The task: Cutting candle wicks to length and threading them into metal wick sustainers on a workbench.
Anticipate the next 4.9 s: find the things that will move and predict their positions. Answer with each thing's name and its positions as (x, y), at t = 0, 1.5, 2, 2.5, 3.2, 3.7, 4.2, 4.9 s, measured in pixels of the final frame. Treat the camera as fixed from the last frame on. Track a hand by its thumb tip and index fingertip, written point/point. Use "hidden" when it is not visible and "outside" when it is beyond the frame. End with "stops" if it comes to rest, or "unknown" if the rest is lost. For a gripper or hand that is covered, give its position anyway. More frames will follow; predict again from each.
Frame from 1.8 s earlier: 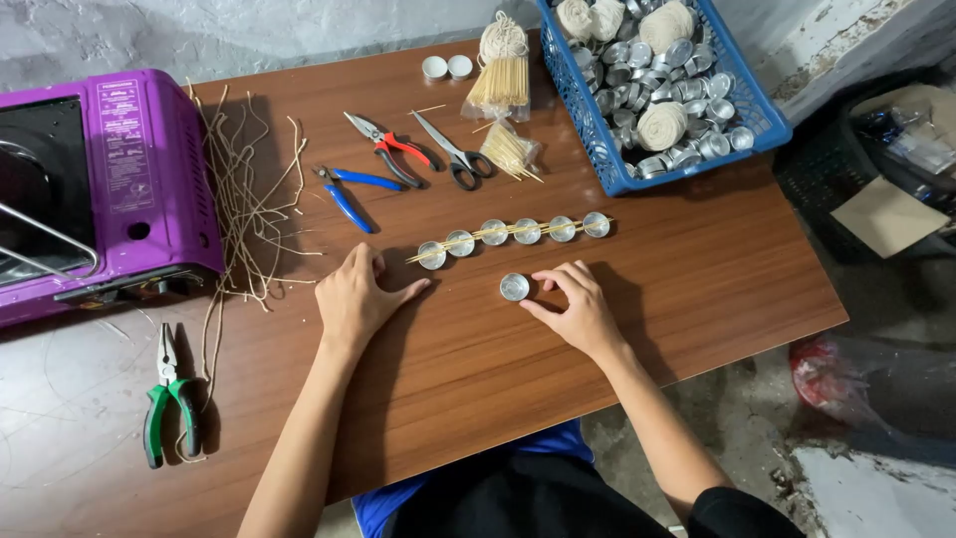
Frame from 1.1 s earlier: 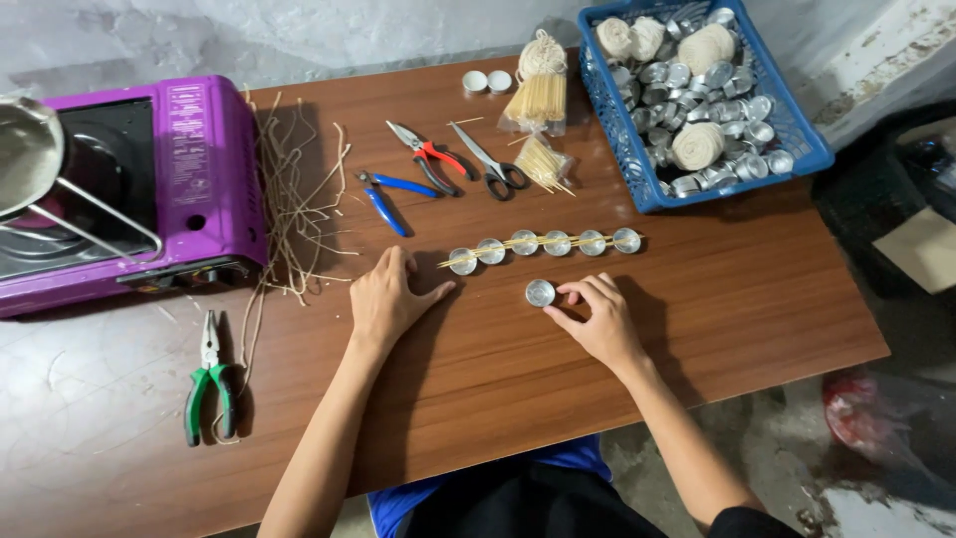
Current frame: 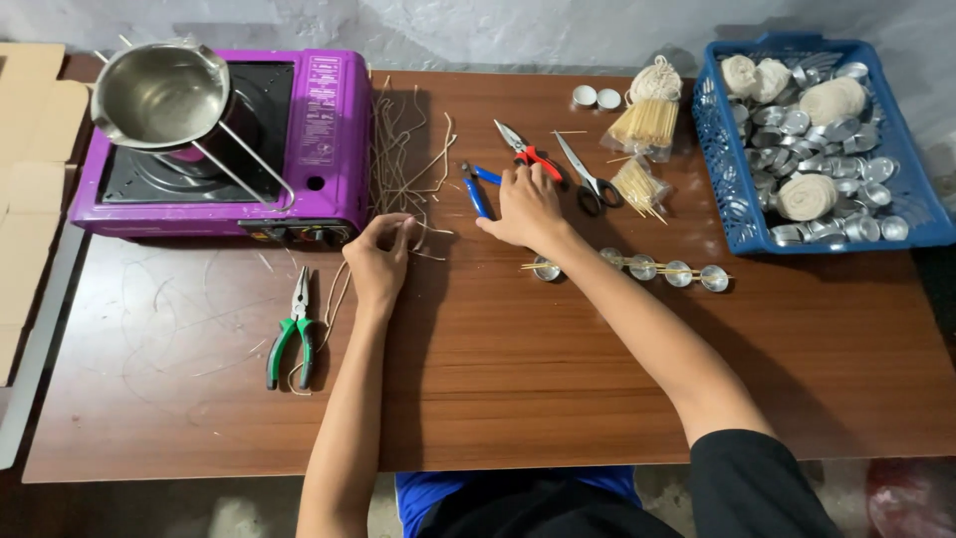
blue-handled flush cutters: (478, 184) (489, 284) (484, 277) (484, 275) (483, 275) (484, 278) (485, 275) (486, 300)
short piece of candle wick: (430, 229) (441, 235) (449, 236) (449, 237) (454, 243) (457, 245) (458, 245) (446, 258)
left hand: (412, 220)/(411, 216) (437, 232)/(423, 219) (438, 238)/(430, 222) (437, 239)/(429, 221) (448, 237)/(445, 232) (453, 239)/(446, 237) (453, 237)/(444, 236) (462, 263)/(450, 256)
right hand: (481, 225)/(508, 182) (489, 272)/(481, 283) (480, 287)/(478, 279) (483, 288)/(479, 283) (480, 288)/(473, 284) (480, 289)/(473, 282) (481, 286)/(473, 291) (485, 313)/(489, 286)

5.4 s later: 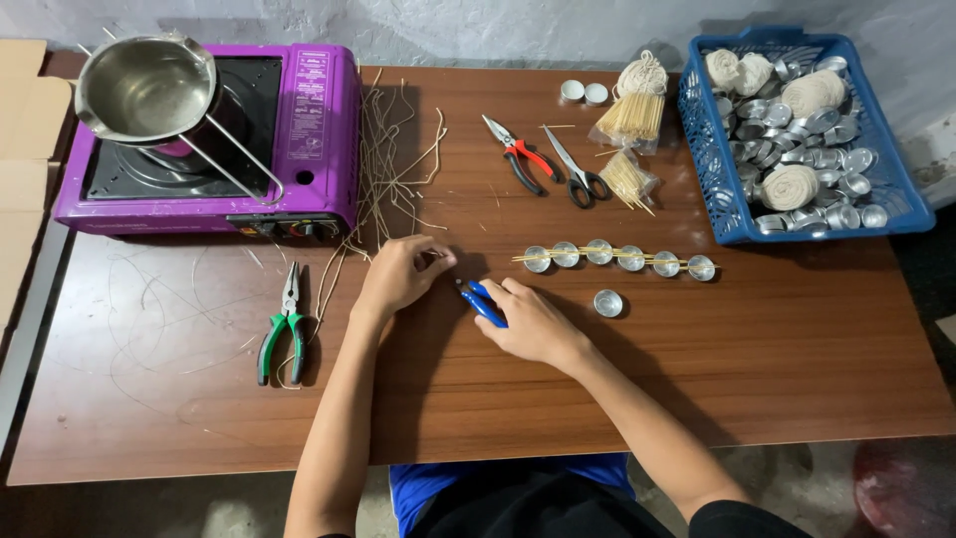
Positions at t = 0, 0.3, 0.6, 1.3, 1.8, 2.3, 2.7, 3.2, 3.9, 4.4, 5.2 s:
blue-handled flush cutters: (481, 300) (546, 253) (510, 199) (493, 172) (467, 177) (477, 177) stops
short piece of candle wick: (444, 254) (440, 249) (441, 250) (444, 237) (433, 233) (441, 235) (446, 235) (450, 237) (451, 237) (447, 233) (464, 249)
pair of wooden toothpicks: hidden hidden hidden hidden hidden hidden hidden (645, 199) (659, 208) (570, 301) (537, 312)
left hand: (453, 265)/(451, 256) (447, 257)/(444, 250) (450, 256)/(442, 253) (447, 237)/(447, 232) (441, 232)/(441, 221) (447, 235)/(444, 229) (452, 238)/(450, 231) (457, 241)/(454, 235) (458, 242)/(456, 234) (453, 237)/(451, 232) (471, 254)/(470, 246)
right hand: (477, 319)/(479, 287) (545, 277)/(558, 231) (508, 223)/(527, 179) (487, 196)/(508, 157) (456, 200)/(486, 161) (636, 194)/(648, 198) (638, 207)/(644, 203) (645, 210)/(655, 197) (669, 217)/(670, 211) (592, 312)/(586, 305) (546, 312)/(546, 311)

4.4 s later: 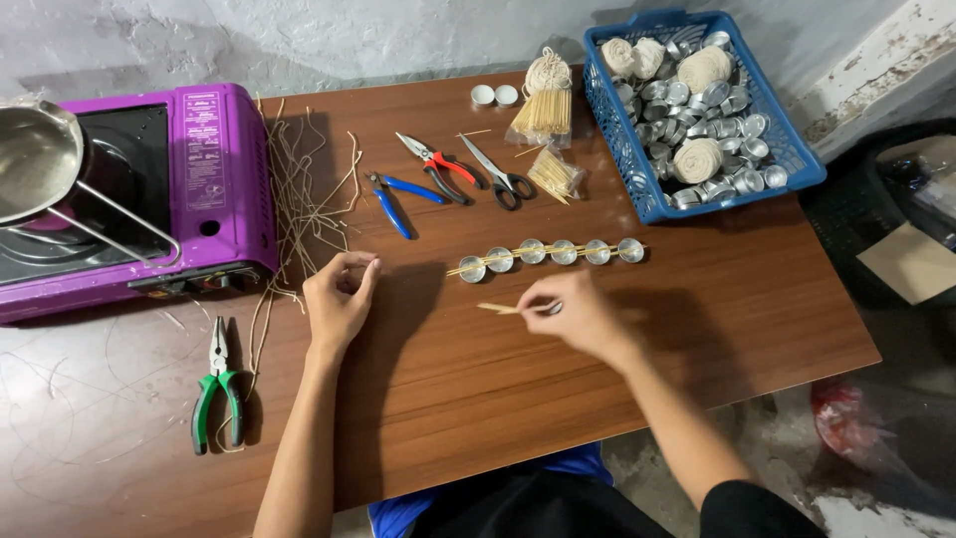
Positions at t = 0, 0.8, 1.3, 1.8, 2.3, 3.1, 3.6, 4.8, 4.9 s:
short piece of candle wick: (369, 262) (388, 275) (423, 288) (447, 293) stops
pair of wooden toothpicks: (500, 309) (475, 324) (476, 326) (455, 297) (449, 288) stops
left hand: (376, 264)/(373, 260) (397, 279)/(394, 270) (427, 296)/(425, 285) (450, 298)/(450, 288) (448, 293)/(446, 287) (449, 295)/(445, 288) (450, 290)/(446, 281) (450, 292)/(447, 284) (446, 293)/(444, 289)
right hand: (524, 317)/(516, 311) (483, 323)/(484, 321) (486, 329)/(491, 333) (461, 306)/(459, 299) (456, 296)/(449, 288) (451, 291)/(443, 280) stops

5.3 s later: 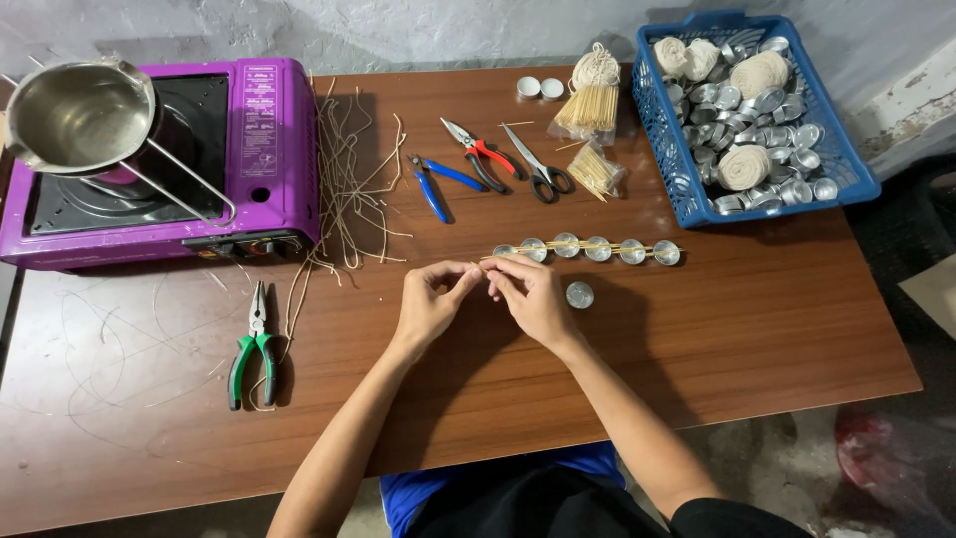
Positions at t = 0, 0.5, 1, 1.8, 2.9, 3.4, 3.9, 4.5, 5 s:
short piece of candle wick: (480, 267) (485, 269) (485, 270) (484, 272) (487, 284) stops
pair of wooden toothpicks: (484, 265) (489, 264) (491, 260) (489, 272) (490, 283) stops
left hand: (484, 274)/(485, 268) (488, 278)/(486, 271) (483, 278)/(480, 275) (482, 276)/(479, 272) (490, 293)/(487, 270) (486, 287)/(478, 268) stops
right hand: (492, 269)/(482, 263) (492, 267)/(486, 262) (498, 259)/(497, 258) (491, 279)/(487, 276) (492, 281)/(489, 280) (496, 282)/(491, 280) (495, 279)/(490, 281) (491, 283)/(488, 277) (494, 285)/(491, 285)

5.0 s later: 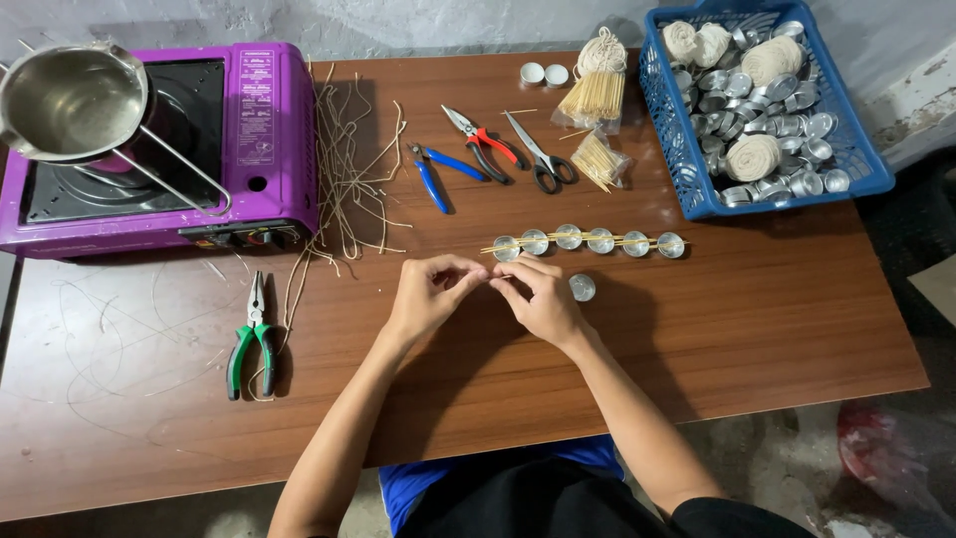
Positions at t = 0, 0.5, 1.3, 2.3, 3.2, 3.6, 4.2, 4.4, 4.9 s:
short piece of candle wick: (488, 276) (481, 284) (488, 264) (485, 272) (486, 272) (482, 269) (432, 241) (429, 233) (436, 234)
pair of wooden toothpicks: (491, 275) (483, 284) (490, 261) (487, 271) (487, 272) (484, 269) (436, 247) (430, 230) (439, 229)
left hand: (486, 277)/(485, 271) (483, 274)/(488, 274) (488, 270)/(488, 269) (481, 271)/(479, 253) (480, 272)/(449, 251) (481, 268)/(454, 245) (433, 237)/(435, 234) (427, 235)/(430, 230) (434, 241)/(432, 225)
right hand: (493, 277)/(490, 277) (487, 278)/(487, 281) (495, 261)/(489, 260) (491, 274)/(481, 269) (491, 272)/(485, 271) (488, 272)/(482, 271) (498, 191)/(499, 188) (483, 161)/(490, 150) (475, 165)/(491, 148)

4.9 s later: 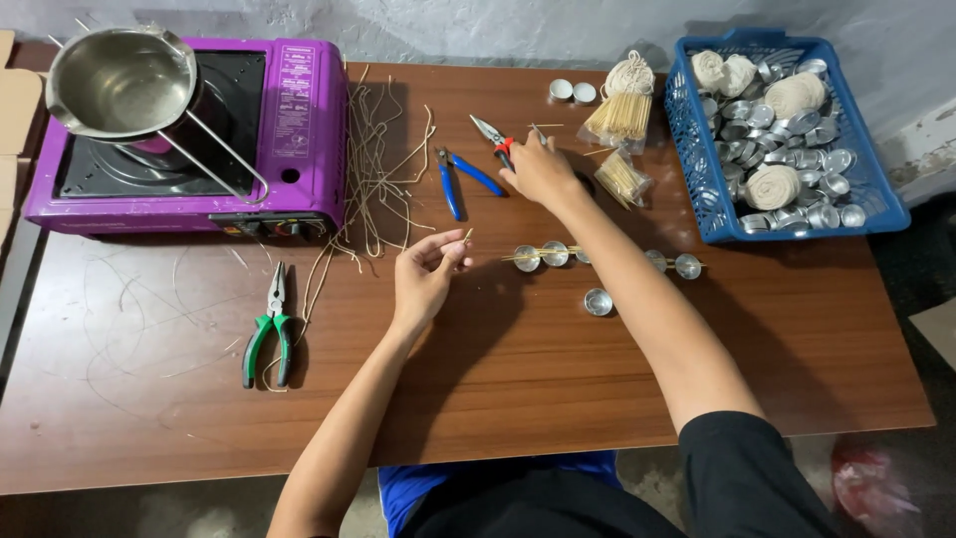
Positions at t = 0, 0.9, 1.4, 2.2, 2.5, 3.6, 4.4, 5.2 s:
red-handled needle-nose pliers: (503, 146) (522, 283) stops
short piece of candle wick: (465, 239) (481, 248) (481, 249) (488, 246) stops
pair of wooden toothpicks: (468, 235) (482, 246) (482, 247) (489, 245) stops
left hand: (462, 246)/(461, 230) (472, 256)/(465, 239) (475, 251)/(460, 237) (483, 248)/(483, 243) stops
right hand: (503, 175)/(520, 160) (531, 301)/(537, 306) (521, 299)/(526, 296) (521, 299)/(525, 296) (520, 299)/(532, 297) (524, 306)/(542, 301) (527, 307)/(540, 299) (523, 306)/(536, 295)

